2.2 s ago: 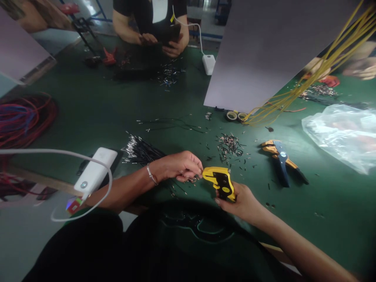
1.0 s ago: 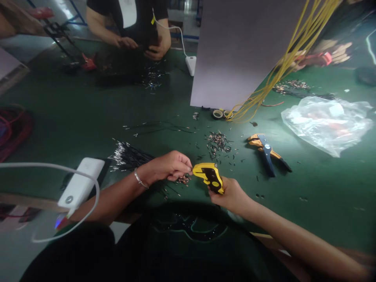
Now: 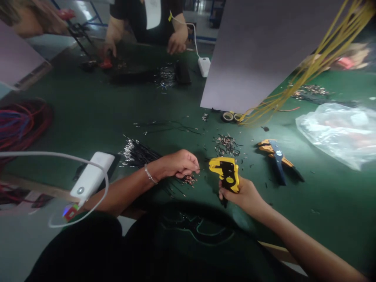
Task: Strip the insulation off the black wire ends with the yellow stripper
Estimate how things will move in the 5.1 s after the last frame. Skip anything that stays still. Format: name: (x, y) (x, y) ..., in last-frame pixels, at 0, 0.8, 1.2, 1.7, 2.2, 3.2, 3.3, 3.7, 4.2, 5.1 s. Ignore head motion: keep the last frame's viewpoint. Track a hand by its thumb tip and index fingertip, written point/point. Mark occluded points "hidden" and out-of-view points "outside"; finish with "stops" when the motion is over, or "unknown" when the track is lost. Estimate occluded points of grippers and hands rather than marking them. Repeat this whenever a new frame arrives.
yellow wire stripper: (228, 173) (219, 180) (218, 169) (211, 164) (235, 162) (234, 160) (234, 161) (235, 161) (227, 167) (229, 168)
short black wire: (199, 169) (198, 160) (197, 157) (193, 151) (195, 149) (203, 149) (205, 148) (206, 151) (206, 153) (206, 156)
left hand: (200, 171)/(199, 173) (198, 161)/(198, 162) (196, 158)/(196, 158) (194, 152)/(193, 152) (193, 153)/(194, 151) (202, 151)/(202, 154) (204, 150)/(204, 153) (206, 152)/(206, 156) (206, 155)/(206, 159) (206, 159)/(206, 162)
right hand: (223, 193)/(222, 188) (230, 189)/(225, 176) (229, 176)/(228, 169) (221, 171)/(221, 162) (242, 172)/(244, 165) (225, 171)/(223, 165) (225, 172)/(224, 165) (224, 173)/(221, 168) (217, 183)/(212, 178) (221, 188)/(213, 183)

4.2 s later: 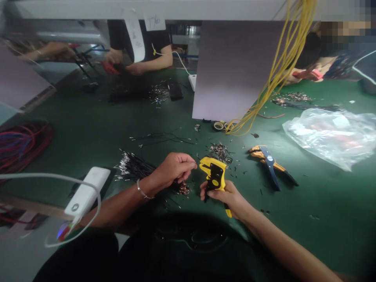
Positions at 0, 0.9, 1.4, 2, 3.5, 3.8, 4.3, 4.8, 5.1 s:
yellow wire stripper: (216, 176) (219, 177) (218, 178) (219, 182) (220, 180) (219, 180) (217, 183) stops
short black wire: (196, 164) (195, 166) (196, 166) (195, 169) (197, 169) (197, 170) (195, 172) stops
left hand: (196, 165)/(196, 169) (195, 169)/(196, 172) (197, 168)/(197, 173) (195, 172)/(195, 175) (198, 171)/(198, 174) (198, 174)/(197, 176) (198, 177)/(197, 177) stops
right hand: (208, 193)/(203, 188) (212, 198)/(205, 193) (212, 199)/(205, 195) (211, 201)/(208, 201) (213, 201)/(206, 198) (214, 202)/(205, 199) (211, 204)/(208, 202) (208, 204)/(211, 205) (209, 206)/(212, 205)

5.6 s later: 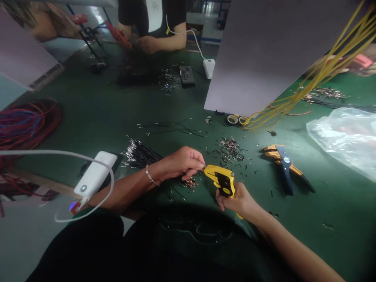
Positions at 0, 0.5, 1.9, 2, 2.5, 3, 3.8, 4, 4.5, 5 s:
yellow wire stripper: (224, 183) (235, 182) (244, 159) (244, 159) (244, 159) (227, 158) (222, 157) (224, 157) (221, 159) (220, 160)
short black wire: (204, 166) (205, 165) (210, 170) (211, 170) (207, 162) (201, 149) (205, 155) (204, 156) (211, 163) (210, 164)
left hand: (205, 168)/(203, 170) (204, 167)/(203, 168) (206, 170)/(208, 175) (206, 171)/(208, 176) (204, 164)/(204, 169) (199, 151)/(202, 153) (202, 157)/(202, 157) (202, 157)/(201, 159) (210, 167)/(210, 167) (211, 167)/(210, 169)
right hand: (222, 202)/(220, 203) (224, 200)/(218, 192) (219, 177)/(220, 170) (218, 176)/(219, 171) (220, 172)/(221, 168) (215, 175)/(215, 170) (211, 179)/(208, 171) (211, 178)/(208, 170) (210, 178)/(210, 177) (211, 180)/(209, 179)

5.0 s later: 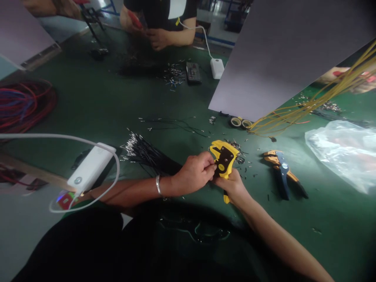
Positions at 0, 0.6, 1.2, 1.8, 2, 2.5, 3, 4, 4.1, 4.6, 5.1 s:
yellow wire stripper: (224, 161) (227, 163) (226, 163) (218, 167) (217, 167) (217, 165) (217, 165) (231, 161) (235, 165) (234, 177) (234, 178)
short black wire: (214, 164) (218, 168) (218, 170) hidden hidden hidden hidden (208, 153) (209, 152) (214, 161) (213, 163)
left hand: (215, 167)/(214, 169) (218, 171)/(215, 169) (219, 172)/(217, 172) (212, 172)/(211, 179) (212, 171)/(212, 179) (208, 170)/(212, 179) (213, 170)/(218, 172) (210, 157)/(210, 156) (210, 155)/(209, 156) (215, 164)/(213, 167) (214, 165)/(213, 169)
right hand: (213, 181)/(211, 179) (213, 179)/(215, 181) (214, 178)/(215, 181) (220, 175)/(220, 174) (221, 175)/(221, 174) (219, 173)/(219, 169) (218, 173)/(219, 173) (221, 177)/(220, 174) (224, 184)/(220, 181) (225, 201)/(217, 194) (224, 201)/(219, 198)

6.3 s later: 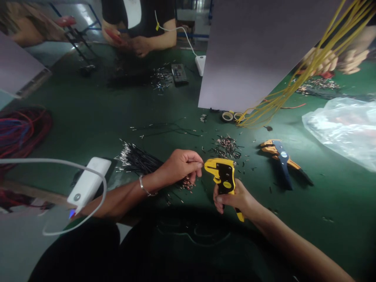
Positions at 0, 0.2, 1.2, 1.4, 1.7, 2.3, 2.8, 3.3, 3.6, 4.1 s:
right hand: (215, 199)/(218, 201) (215, 199)/(218, 200) (215, 196)/(216, 195) (218, 197)/(214, 192) (219, 199)/(213, 191) (218, 200)/(212, 194) (218, 201)/(214, 196) (215, 197)/(217, 197) (214, 196)/(217, 196) (217, 194)/(222, 196)

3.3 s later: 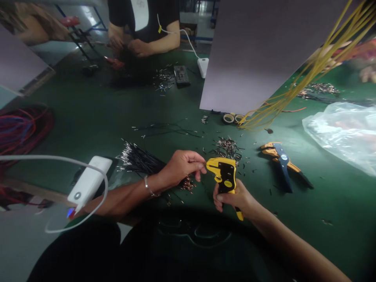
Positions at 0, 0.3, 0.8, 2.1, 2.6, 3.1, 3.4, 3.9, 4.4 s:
yellow wire stripper: (227, 177) (227, 177) (226, 173) (229, 169) (226, 167) (219, 161) (220, 160) (216, 166) (211, 174)
short black wire: (204, 163) (204, 164) (204, 161) (203, 159) (203, 160) (205, 165) (206, 165) (205, 172) hidden
left hand: (206, 166)/(206, 165) (205, 167)/(207, 165) (205, 164)/(205, 167) (205, 161)/(204, 160) (206, 162)/(205, 161) (207, 166)/(206, 164) (209, 167)/(207, 166) (210, 173)/(211, 173) (216, 172)/(211, 177)
right hand: (216, 198)/(217, 198) (215, 197)/(218, 197) (218, 195)/(223, 197) (219, 193)/(213, 186) (218, 190)/(212, 182) (208, 181)/(208, 175) (207, 181)/(208, 177) (213, 177)/(213, 168) (218, 177)/(217, 163)

